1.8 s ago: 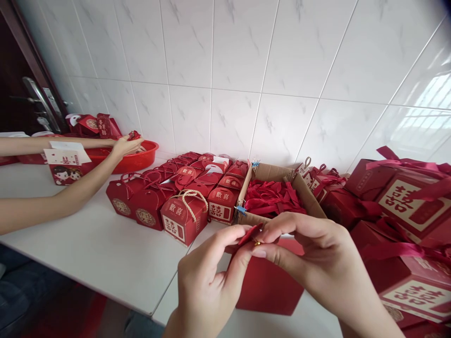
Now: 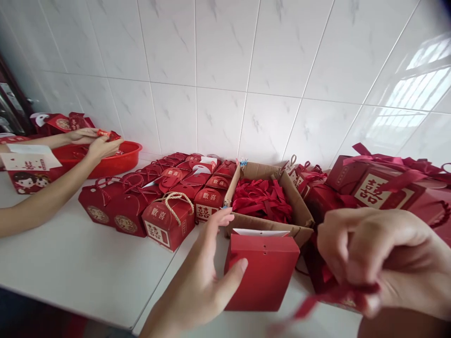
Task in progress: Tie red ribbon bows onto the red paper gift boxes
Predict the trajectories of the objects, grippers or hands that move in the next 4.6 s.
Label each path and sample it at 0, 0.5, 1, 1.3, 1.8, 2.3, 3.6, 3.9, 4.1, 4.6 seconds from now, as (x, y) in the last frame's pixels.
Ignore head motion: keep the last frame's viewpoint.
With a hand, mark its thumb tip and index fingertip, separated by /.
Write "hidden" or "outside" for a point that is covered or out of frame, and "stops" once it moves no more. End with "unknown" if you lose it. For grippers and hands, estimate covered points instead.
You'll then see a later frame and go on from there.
red paper gift bag: (261, 272) (261, 258) (240, 251) (236, 250) (226, 256) (226, 263) (284, 277) (244, 300) (243, 290) (252, 271)
red handle strap with gold pin: (331, 297) (307, 268) (257, 264) (250, 252) (238, 239) (241, 268) (198, 226) (188, 244) (196, 257) (209, 277)
left hand: (237, 255)/(231, 212) (247, 235)/(228, 211) (225, 232)/(212, 217) (223, 226)/(218, 221) (221, 228)/(212, 226) (225, 243)/(222, 242) (182, 222)/(177, 214) unknown
right hand: (344, 301)/(358, 292) (321, 274)/(321, 282) (283, 263)/(268, 275) (272, 247)/(257, 259) (252, 235)/(243, 244) (249, 238)/(242, 245) (248, 251)/(270, 247) (224, 298)/(248, 289) (239, 287)/(265, 282) (242, 282)/(264, 285)

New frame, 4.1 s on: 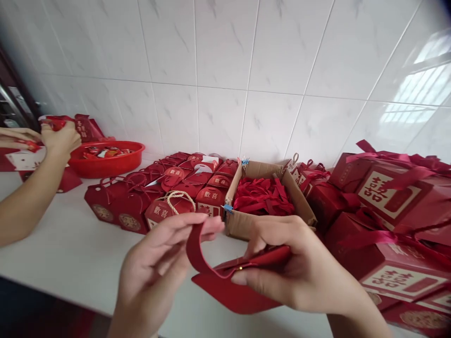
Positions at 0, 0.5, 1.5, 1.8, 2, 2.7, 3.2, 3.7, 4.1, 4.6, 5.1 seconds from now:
red paper gift bag: (241, 286) (253, 268) (263, 261) (260, 252) (250, 243) (240, 243) (232, 242) (230, 243) (239, 247) (245, 288) (248, 281)
red handle strap with gold pin: (195, 253) (208, 274) (217, 260) (216, 258) (220, 276) (217, 302) (209, 303) (208, 306) (214, 279) (229, 237) (250, 245)
left hand: (200, 236)/(204, 223) (228, 253)/(235, 248) unknown
right hand: (238, 284)/(264, 279) (241, 279)/(263, 282) (248, 269)/(276, 264) (250, 263)/(257, 254) (254, 264)/(254, 265) (255, 281)/(249, 282) (241, 287)/(228, 270) (241, 282)/(243, 284) (245, 276)/(247, 278) (239, 256)/(234, 249) (250, 245)/(247, 251)

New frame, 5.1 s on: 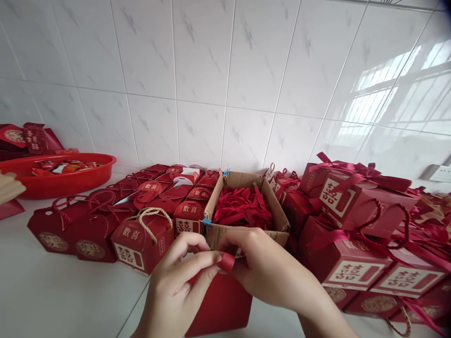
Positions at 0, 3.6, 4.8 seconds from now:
right hand: (227, 261)/(224, 268) outside unknown

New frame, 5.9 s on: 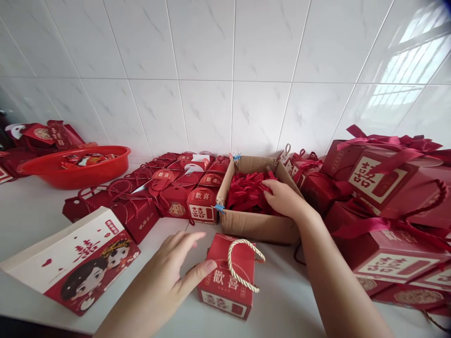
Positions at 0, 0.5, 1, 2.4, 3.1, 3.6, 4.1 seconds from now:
red gift box with gold rope handle: (228, 277) (228, 277) (234, 277) (227, 291) stops
red satin ribbon: hidden (288, 166) (358, 223) (243, 234) (222, 269) (273, 270) (266, 287)
left hand: (207, 258)/(204, 237) (275, 320)/(285, 296) (235, 269)/(229, 241) (234, 256)/(236, 276) (163, 243)/(148, 290) (179, 253)/(183, 260) (231, 263)/(230, 271)
right hand: (265, 191)/(257, 190) (308, 155)/(308, 131) (356, 166)/(347, 125) (260, 213)/(245, 216) (285, 276)/(319, 285) (307, 266)/(294, 236) (241, 284)/(234, 279)

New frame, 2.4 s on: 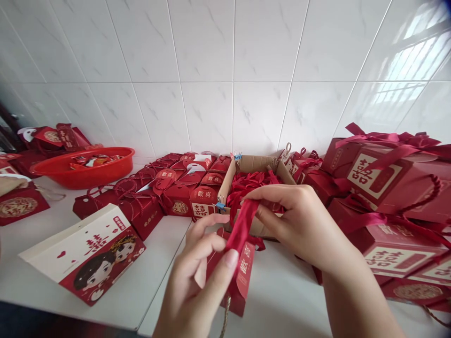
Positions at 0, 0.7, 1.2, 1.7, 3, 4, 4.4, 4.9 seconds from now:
red gift box with gold rope handle: (235, 272) (235, 272) (235, 272) (235, 272) (234, 272) (231, 271) (226, 270) (225, 273)
red satin ribbon: (242, 227) (222, 258) (270, 260) (263, 276) (269, 271) (257, 258) (257, 284) (257, 295)
left hand: (233, 247)/(235, 266) (168, 234)/(155, 275) (182, 243)/(186, 251) (230, 254)/(230, 261) (231, 253)/(235, 257) (219, 250)/(215, 248) (205, 237)/(200, 231) (200, 235)/(196, 228)
right hand: (258, 208)/(243, 210) (281, 266)/(312, 274) (303, 258)/(292, 231) (239, 271)/(233, 269) (260, 248)/(280, 250) (247, 209)/(254, 219) (224, 224)/(233, 235) (225, 244)/(233, 251)

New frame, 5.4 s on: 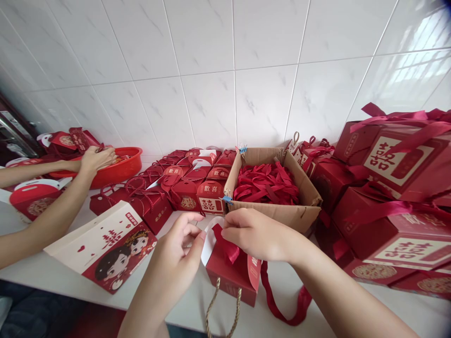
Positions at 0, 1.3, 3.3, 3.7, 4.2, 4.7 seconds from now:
red gift box with gold rope handle: (233, 265) (235, 275) stops
red satin ribbon: (266, 286) (263, 271) (230, 238) (232, 248) (252, 257) (230, 198)
left hand: (207, 228)/(204, 221) (176, 206)/(172, 213) unknown
right hand: (230, 236)/(239, 241) (251, 215)/(251, 228) (327, 269)/(325, 249) (308, 224)/(306, 213) (333, 190)/(338, 189) (318, 147)/(317, 168)

